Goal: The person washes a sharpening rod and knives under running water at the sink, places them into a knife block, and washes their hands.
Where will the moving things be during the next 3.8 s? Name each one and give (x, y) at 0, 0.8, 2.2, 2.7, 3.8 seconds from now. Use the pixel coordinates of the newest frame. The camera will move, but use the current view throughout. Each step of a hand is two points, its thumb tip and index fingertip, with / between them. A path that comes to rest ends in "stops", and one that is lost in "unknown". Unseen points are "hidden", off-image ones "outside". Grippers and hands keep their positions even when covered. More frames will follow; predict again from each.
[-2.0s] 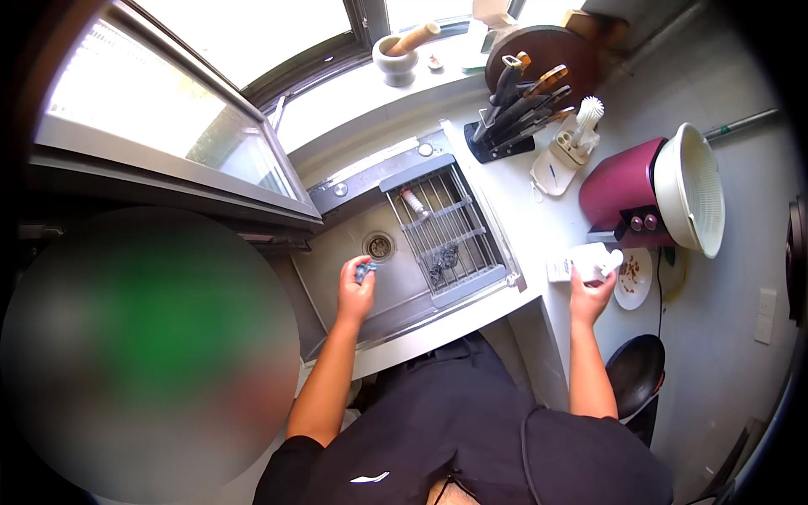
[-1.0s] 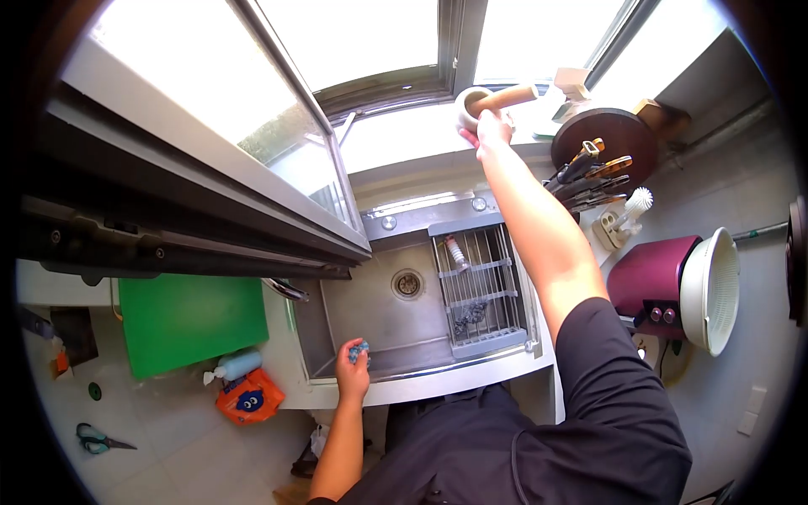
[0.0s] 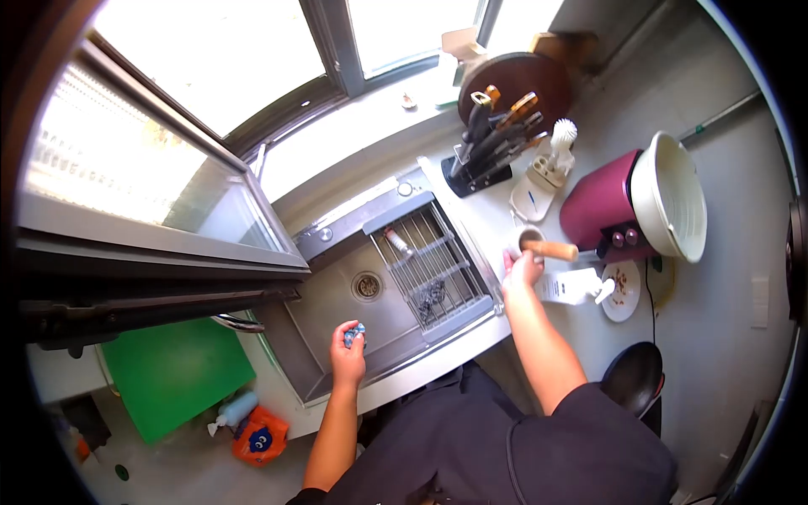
blue patterned cloth: (353, 335) (334, 355) (339, 346) (341, 356) (532, 483)
small open carton: (460, 57) (457, 50) (502, 221) stops
round wooden lid: (516, 92) (516, 92) (516, 92) (510, 84) (598, 384)
left hand: (361, 334)/(358, 324) (339, 354)/(333, 345) (345, 345)/(341, 336) (346, 355)/(343, 347) (566, 474)/(576, 441)
right hand: (526, 249)/(541, 252) (451, 55)/(446, 63) (452, 61)/(444, 57) (533, 38)/(527, 38) (614, 476)/(652, 467)

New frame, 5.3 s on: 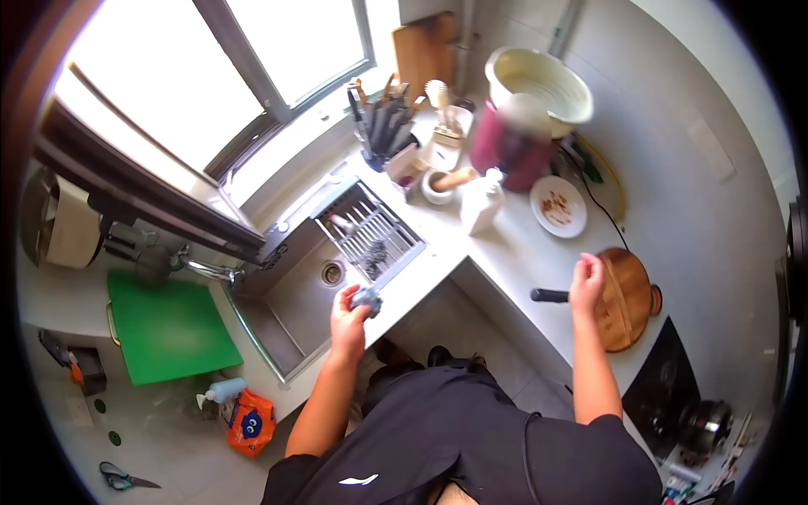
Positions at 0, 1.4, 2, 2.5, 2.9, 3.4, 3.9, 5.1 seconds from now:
blue patterned cloth: (366, 300) (399, 217) (412, 278) (504, 328) (540, 325) (379, 254) (298, 291) (306, 270)
black knife block with knives: (384, 133) (381, 138) (349, 234) (483, 259) (543, 248) (523, 260) stops
left hand: (367, 308)/(359, 286) (360, 135)/(355, 136) (318, 223)/(312, 225) (465, 252)/(458, 252) (523, 247)/(515, 237) (391, 258)/(388, 248) (302, 289)/(299, 290) (309, 267)/(306, 267)
right hand: (578, 262)/(582, 256) (392, 208)/(391, 211) (407, 267)/(408, 257) (505, 312)/(503, 306) (547, 307)/(543, 301) (384, 256)/(383, 236) (361, 107)/(355, 99) (313, 116)/(313, 106)

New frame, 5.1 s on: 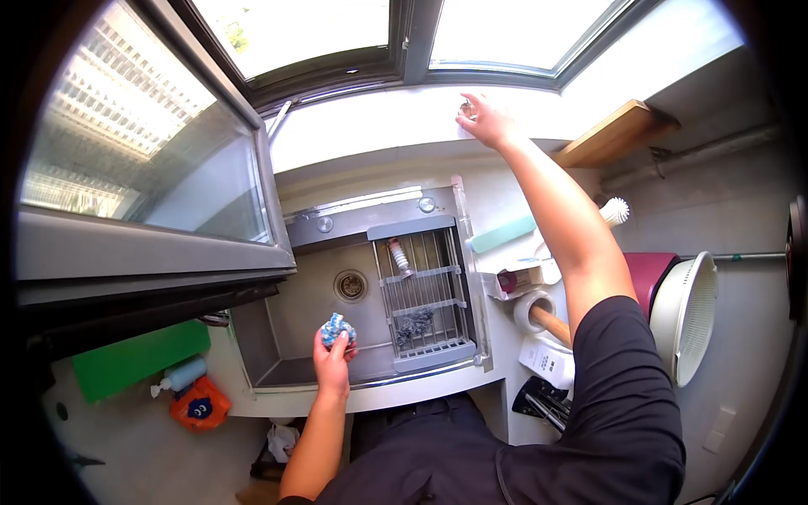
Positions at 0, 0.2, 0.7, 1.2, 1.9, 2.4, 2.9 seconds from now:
blue patterned cloth: (337, 331) (342, 331) (297, 428) (320, 486) (340, 493) (286, 465) (347, 402)
small garlic scrap: (467, 111) (447, 141) (375, 348) (344, 441) hidden hidden hidden
left hand: (343, 333)/(337, 323) (350, 333)/(342, 321) (286, 431)/(293, 416) (313, 487)/(317, 481) (337, 493)/(339, 491) (280, 467)/(281, 461) (359, 414)/(311, 366)
right hand: (460, 113)/(468, 95) (436, 146)/(441, 130) (318, 428)/(279, 409) (328, 446)/(332, 445) (309, 449)/(311, 449) (280, 454)/(284, 454) (340, 373)/(341, 371)

